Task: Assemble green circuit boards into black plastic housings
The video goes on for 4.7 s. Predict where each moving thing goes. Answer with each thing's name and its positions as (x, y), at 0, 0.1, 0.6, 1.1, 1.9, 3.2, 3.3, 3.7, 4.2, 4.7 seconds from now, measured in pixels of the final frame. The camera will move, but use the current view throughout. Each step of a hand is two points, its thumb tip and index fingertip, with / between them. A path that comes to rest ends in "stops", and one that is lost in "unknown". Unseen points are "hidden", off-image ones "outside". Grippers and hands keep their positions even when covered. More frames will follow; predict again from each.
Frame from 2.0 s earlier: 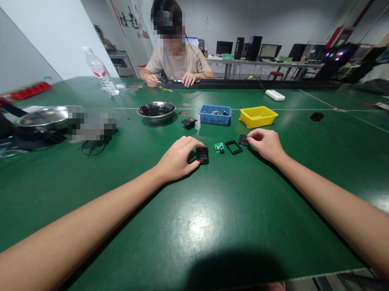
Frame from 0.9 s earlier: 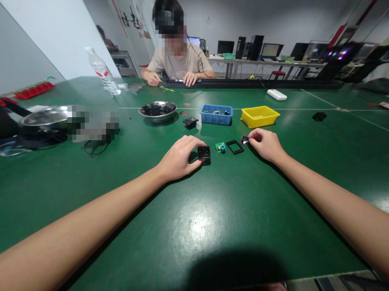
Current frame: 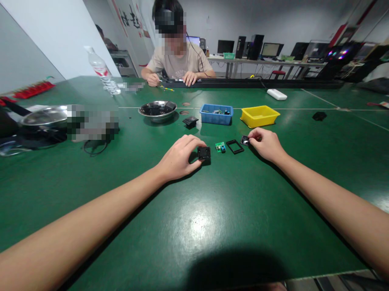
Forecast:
black plastic housing: (204, 155) (204, 155) (201, 156) (204, 153) (201, 150) (201, 150) (201, 150) (200, 150) (197, 152) (196, 147)
left hand: (203, 157)/(205, 150) (203, 157)/(205, 150) (199, 160)/(201, 152) (200, 156)/(204, 148) (197, 154)/(201, 144) (197, 154)/(199, 146) (198, 154)/(200, 146) (199, 153)/(200, 145) (198, 156)/(197, 147) (197, 152)/(196, 145)

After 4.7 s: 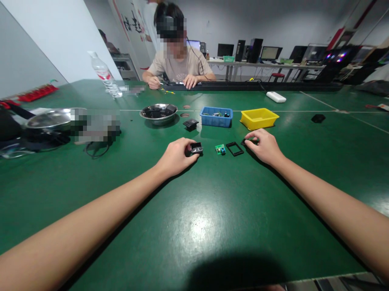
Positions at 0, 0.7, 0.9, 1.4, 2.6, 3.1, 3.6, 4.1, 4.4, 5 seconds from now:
black plastic housing: (196, 150) (199, 148) (199, 146) (198, 146) (195, 142) (196, 142) (196, 141) (196, 141) (196, 142) hidden
green circuit board: (221, 150) (221, 150) (221, 150) (219, 148) (213, 140) (213, 140) (213, 140) (213, 140) (213, 140) (219, 150)
left hand: (197, 154)/(197, 147) (202, 155)/(198, 145) (202, 153)/(198, 149) (199, 152)/(198, 146) (197, 148)/(195, 141) (197, 148)/(197, 140) (197, 148)/(197, 140) (198, 148)/(196, 141) (198, 148)/(197, 141) (212, 156)/(213, 141)
right hand: (246, 142)/(244, 141) (234, 155)/(232, 154) (231, 152)/(227, 151) (218, 150)/(216, 148) (246, 145)/(242, 141) (246, 142)/(243, 136) (242, 144)/(239, 137) (243, 142)/(240, 137) (219, 144)/(217, 133) (216, 156)/(215, 146)

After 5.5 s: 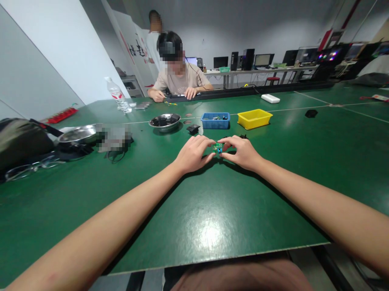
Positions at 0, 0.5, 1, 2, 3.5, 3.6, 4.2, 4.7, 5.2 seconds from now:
left hand: (215, 153)/(214, 146) (215, 153)/(213, 146) (215, 153)/(212, 145) (215, 151)/(214, 150) (215, 152)/(212, 145) (215, 151)/(212, 145) (215, 151)/(211, 146) (209, 147)/(207, 142) (202, 149)/(199, 140)
right hand: (220, 155)/(216, 145) (221, 153)/(218, 144) (221, 152)/(218, 144) (220, 152)/(219, 145) (219, 151)/(222, 154) (219, 150)/(222, 154) (220, 145)/(222, 153) (218, 146)/(222, 153) (218, 141)/(219, 148)

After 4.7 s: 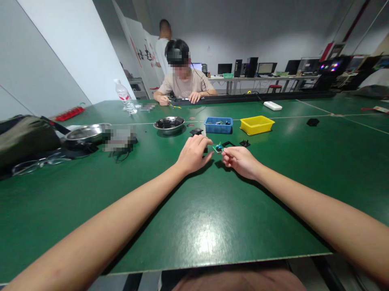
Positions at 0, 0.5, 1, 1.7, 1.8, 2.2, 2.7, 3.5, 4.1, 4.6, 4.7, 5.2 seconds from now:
black plastic housing: (205, 150) (203, 148) (202, 149) (203, 149) (204, 149) (205, 150) (207, 152) (208, 152) (208, 152) (211, 152) stops
green circuit board: (218, 149) (217, 148) (213, 150) (213, 152) (212, 151) (218, 153) (222, 156) (224, 146) (223, 148) (219, 153) stops
left hand: (211, 151)/(210, 146) (204, 153)/(202, 144) (205, 153)/(201, 147) (205, 154)/(204, 147) (204, 154)/(204, 147) (203, 155)/(205, 146) (204, 156)/(207, 148) (204, 156)/(207, 148) (205, 156)/(207, 149) (209, 156)/(209, 150) (210, 156)/(209, 150) (215, 156)/(215, 147)
right hand: (221, 150)/(224, 157) (221, 145)/(221, 152) (233, 140)/(232, 144) (217, 162)/(211, 151) (216, 163)/(210, 153) (221, 159)/(218, 157) (220, 161)/(224, 158) (225, 149)/(225, 146) (221, 146)/(224, 151) (218, 150)/(223, 155) (217, 150)/(222, 156) (217, 150)/(219, 155)

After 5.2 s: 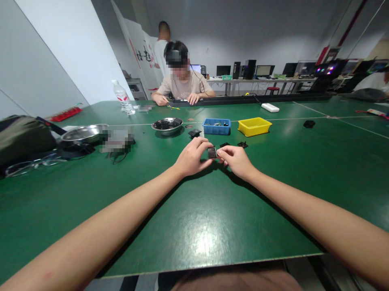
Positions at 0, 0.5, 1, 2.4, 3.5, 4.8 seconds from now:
green circuit board: (216, 154) hidden hidden (215, 155) hidden (209, 157)
left hand: (213, 158)/(213, 149) (218, 163)/(217, 150) (216, 162)/(217, 151) (215, 160)/(216, 152) (215, 160)/(212, 157) (211, 164)/(209, 156)
right hand: (215, 151)/(217, 157) (216, 157)/(217, 161) (217, 159)/(217, 159) (217, 155)/(216, 151) (238, 143)/(235, 141) (225, 155)/(224, 153)

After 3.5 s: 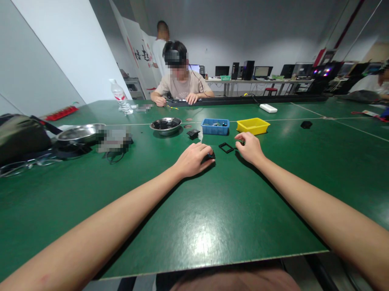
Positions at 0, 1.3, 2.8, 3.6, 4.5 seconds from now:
black plastic housing: (210, 157) (206, 159) (211, 169) stops
green circuit board: hidden (208, 157) (211, 166) stops
black rectangular plastic frame: (226, 148) (223, 150) (217, 162) stops
left hand: (214, 160)/(211, 157) (210, 164)/(208, 156) (215, 171)/(214, 153) (211, 165)/(208, 153) (207, 157)/(206, 158)
right hand: (237, 143)/(233, 141) (224, 155)/(223, 153) (226, 148)/(226, 156) (222, 167)/(220, 150) (222, 150)/(221, 166)

